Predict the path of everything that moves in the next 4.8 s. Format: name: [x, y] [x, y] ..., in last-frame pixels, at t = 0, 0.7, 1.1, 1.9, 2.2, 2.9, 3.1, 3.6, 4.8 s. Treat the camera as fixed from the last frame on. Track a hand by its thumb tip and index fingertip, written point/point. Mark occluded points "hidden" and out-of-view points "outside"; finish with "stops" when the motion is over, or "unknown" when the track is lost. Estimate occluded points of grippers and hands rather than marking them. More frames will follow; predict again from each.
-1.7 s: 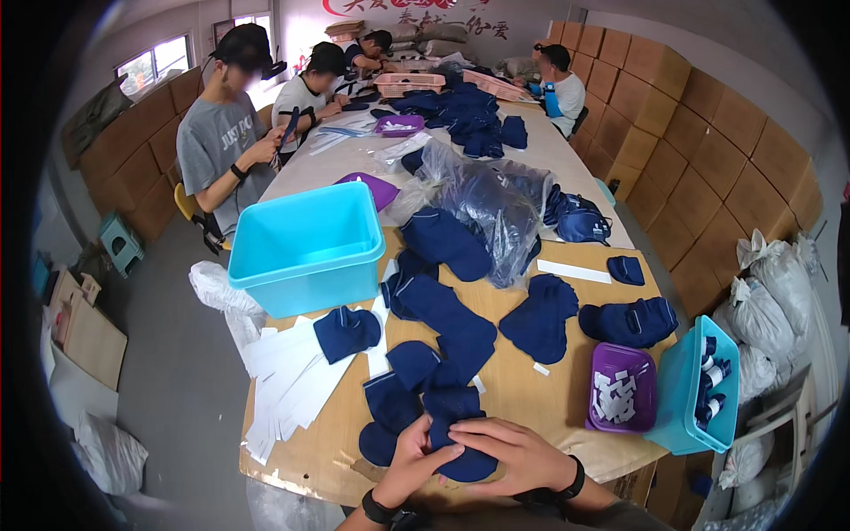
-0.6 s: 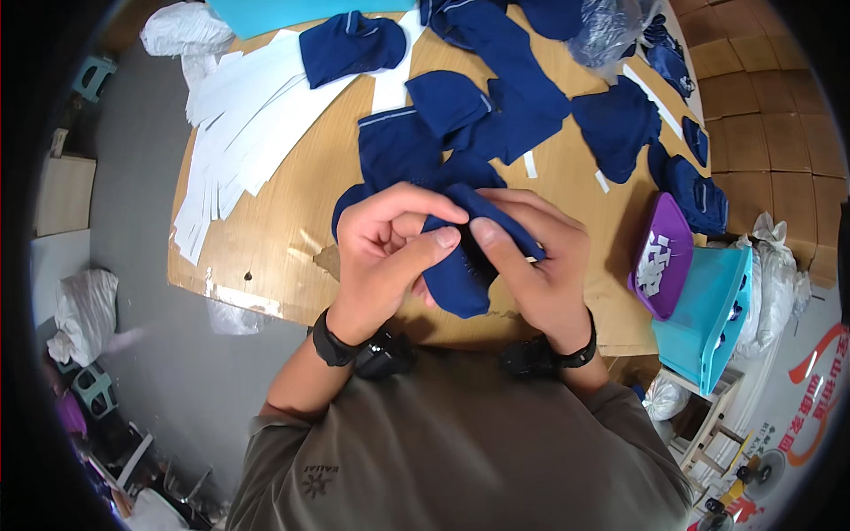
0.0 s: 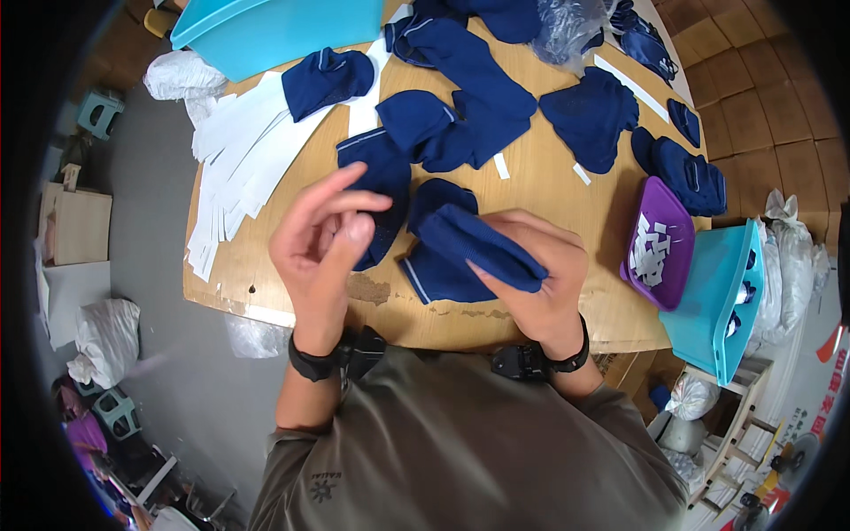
navy sock with pale cuff stripe: [475, 250] [533, 264] [473, 246] [472, 233] [481, 236] stops
navy sock with pale cuff stripe: [452, 265] [532, 265] [471, 250] [468, 241] hidden hidden hidden hidden hidden
left hand: [381, 236]/[362, 171] [486, 327]/[482, 306] [404, 278]/[408, 254] [408, 283]/[426, 256] [406, 331]/[405, 269] [383, 293]/[392, 258] [384, 289]/[395, 262] [385, 282]/[395, 257] [403, 262]/[409, 237]
right hand: [464, 267]/[456, 226] [603, 214]/[573, 202] [545, 226]/[544, 243] [578, 250]/[599, 233] [565, 279]/[571, 246] [551, 48]/[569, 42] [567, 47]/[572, 53] [624, 44]/[608, 43] [683, 103]/[680, 100]

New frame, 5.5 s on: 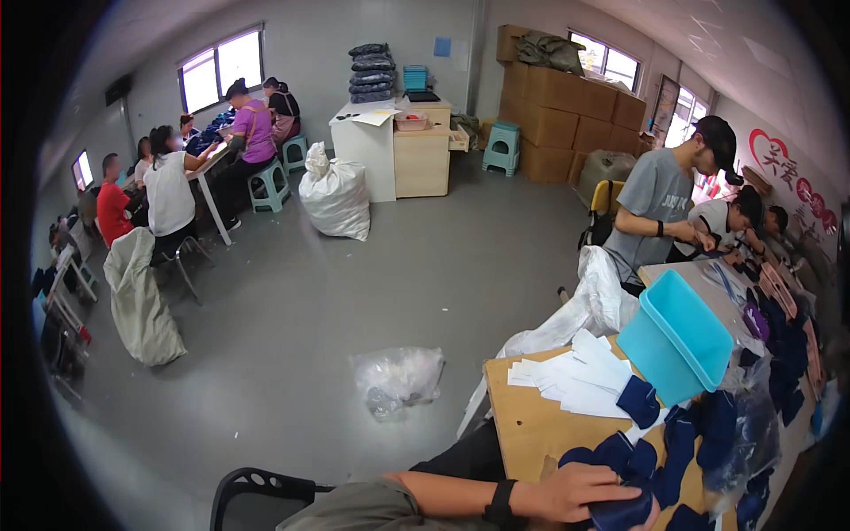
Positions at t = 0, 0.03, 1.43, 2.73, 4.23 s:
navy eye mask with black straps: [619, 511] [618, 512] [578, 496] [590, 502] [613, 480]
left hand: [592, 508]/[621, 493] [588, 509]/[621, 492] [575, 494]/[601, 478] [609, 459]/[611, 474] [609, 497]/[610, 498]
right hand: [620, 520]/[629, 487] [606, 530]/[628, 487] [576, 524]/outside outside outside

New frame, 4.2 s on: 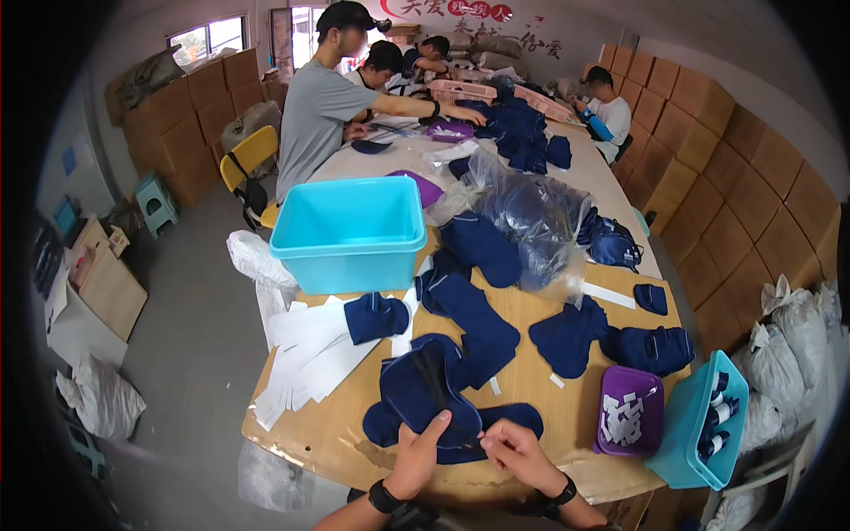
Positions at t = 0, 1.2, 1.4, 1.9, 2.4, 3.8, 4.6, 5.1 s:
navy sock with pale cuff stripe: [498, 425] [498, 425] [498, 425] [498, 425] [498, 425] [469, 455] stops
navy eye mask with black straps: [432, 396] [501, 452] [527, 457] [555, 444] [544, 432] [531, 433] [531, 433] [525, 438]
left hand: [445, 413]/[451, 407] [480, 477]/[480, 474] [484, 475]/[487, 458] [417, 461]/[421, 444] [435, 460]/[436, 437] [442, 485]/[440, 478] [423, 485]/[437, 489] [416, 496]/[440, 485]
right hand: [483, 443]/[481, 446] [508, 456]/[504, 440] [535, 450]/[535, 441] [572, 427]/[565, 423] [555, 422]/[551, 420] [538, 424]/[536, 421] [541, 424]/[539, 420] [532, 429]/[531, 427]

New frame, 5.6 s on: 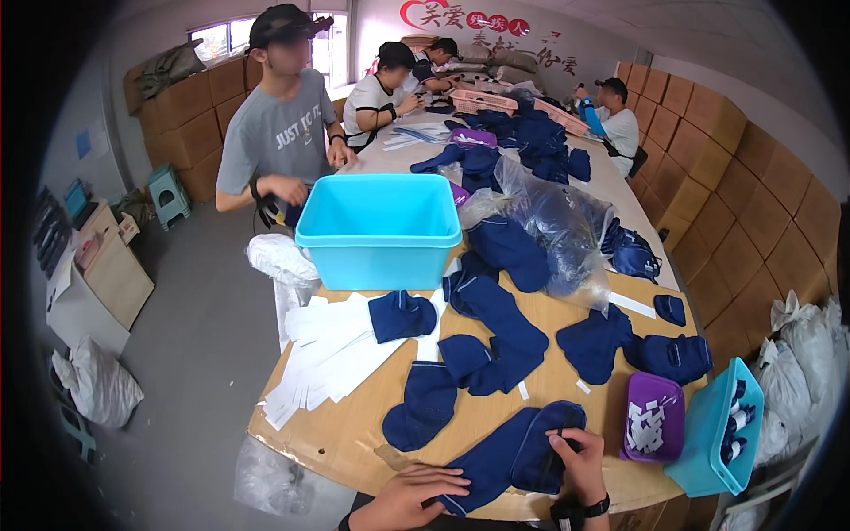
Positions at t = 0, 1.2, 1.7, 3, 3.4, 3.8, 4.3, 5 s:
navy eye mask with black straps: [546, 446] [543, 429] [549, 418] [564, 394] [562, 394] [560, 382] [557, 374] [556, 368]
left hand: [440, 503]/[462, 494] [426, 496]/[446, 489] [421, 500]/[431, 494] [450, 524]/[478, 513] [451, 518]/[483, 511] [445, 516]/[471, 511] [449, 523]/[486, 511] [460, 520]/[481, 504]
right hand: [552, 439]/[552, 435] [548, 423]/[544, 419] [549, 413]/[549, 414] [571, 394]/[570, 392] [568, 390]/[569, 390] [577, 376]/[574, 376] [560, 387]/[578, 361] [510, 450]/[528, 443]

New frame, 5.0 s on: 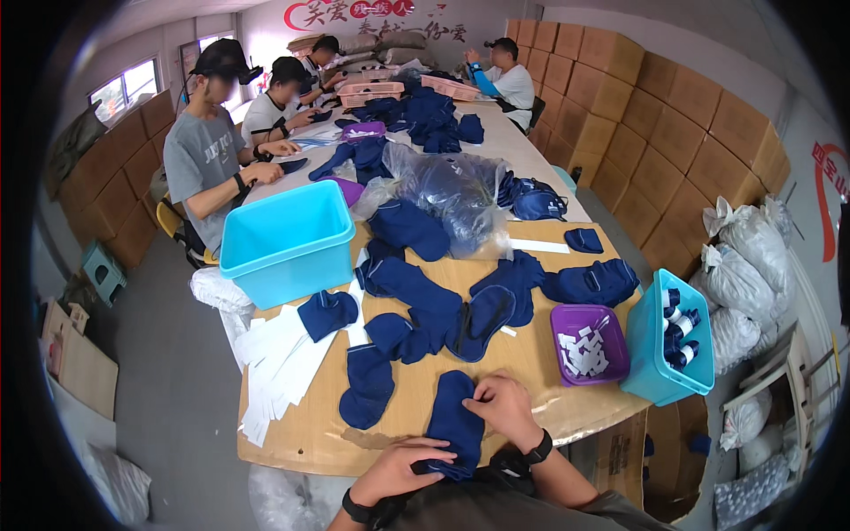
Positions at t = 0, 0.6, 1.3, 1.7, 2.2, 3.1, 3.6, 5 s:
navy sock with pale cuff stripe: [454, 422] [457, 417] [458, 417] [458, 413] [458, 441] [452, 416] [450, 415] [460, 411]
left hand: [441, 476]/[453, 457] [444, 475]/[457, 452] [449, 479]/[462, 457] [450, 482]/[454, 458] [462, 479]/[466, 456] [446, 465]/[444, 463] [423, 456]/[416, 436] [465, 475]/[475, 448]
right hand: [465, 403]/[481, 393] [463, 382]/[467, 375] [462, 371]/[465, 364] [489, 378]/[491, 368] [471, 433]/[472, 419] [465, 371]/[467, 361] [466, 371]/[470, 363] [485, 377]/[483, 372]

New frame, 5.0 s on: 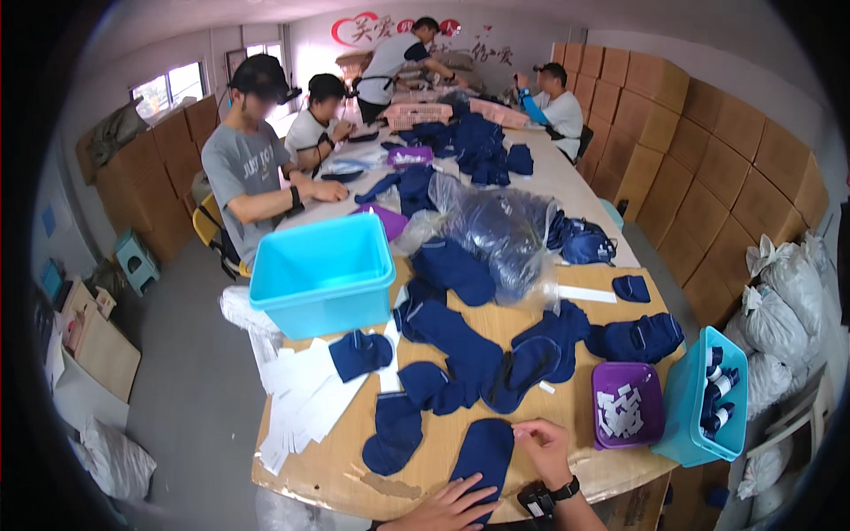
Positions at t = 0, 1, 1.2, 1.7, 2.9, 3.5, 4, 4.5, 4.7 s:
navy eye mask with black straps: [521, 373] [521, 373] [521, 373] [521, 373] [521, 373] [511, 385] [480, 437] [453, 424] [454, 431]
left hand: [481, 527]/[495, 503] [457, 487]/[465, 478] [457, 494]/[464, 485] [454, 490]/[462, 480] [444, 500]/[452, 489] [447, 500]/[454, 493] [449, 450]/[457, 443] [462, 462]/[463, 447] [462, 472]/[462, 456]
right hand: [516, 433]/[515, 428] outside outside outside [514, 417]/[530, 379] [529, 399]/[531, 394] [508, 440]/[508, 432] [453, 465]/[465, 428] [466, 463]/[459, 446]

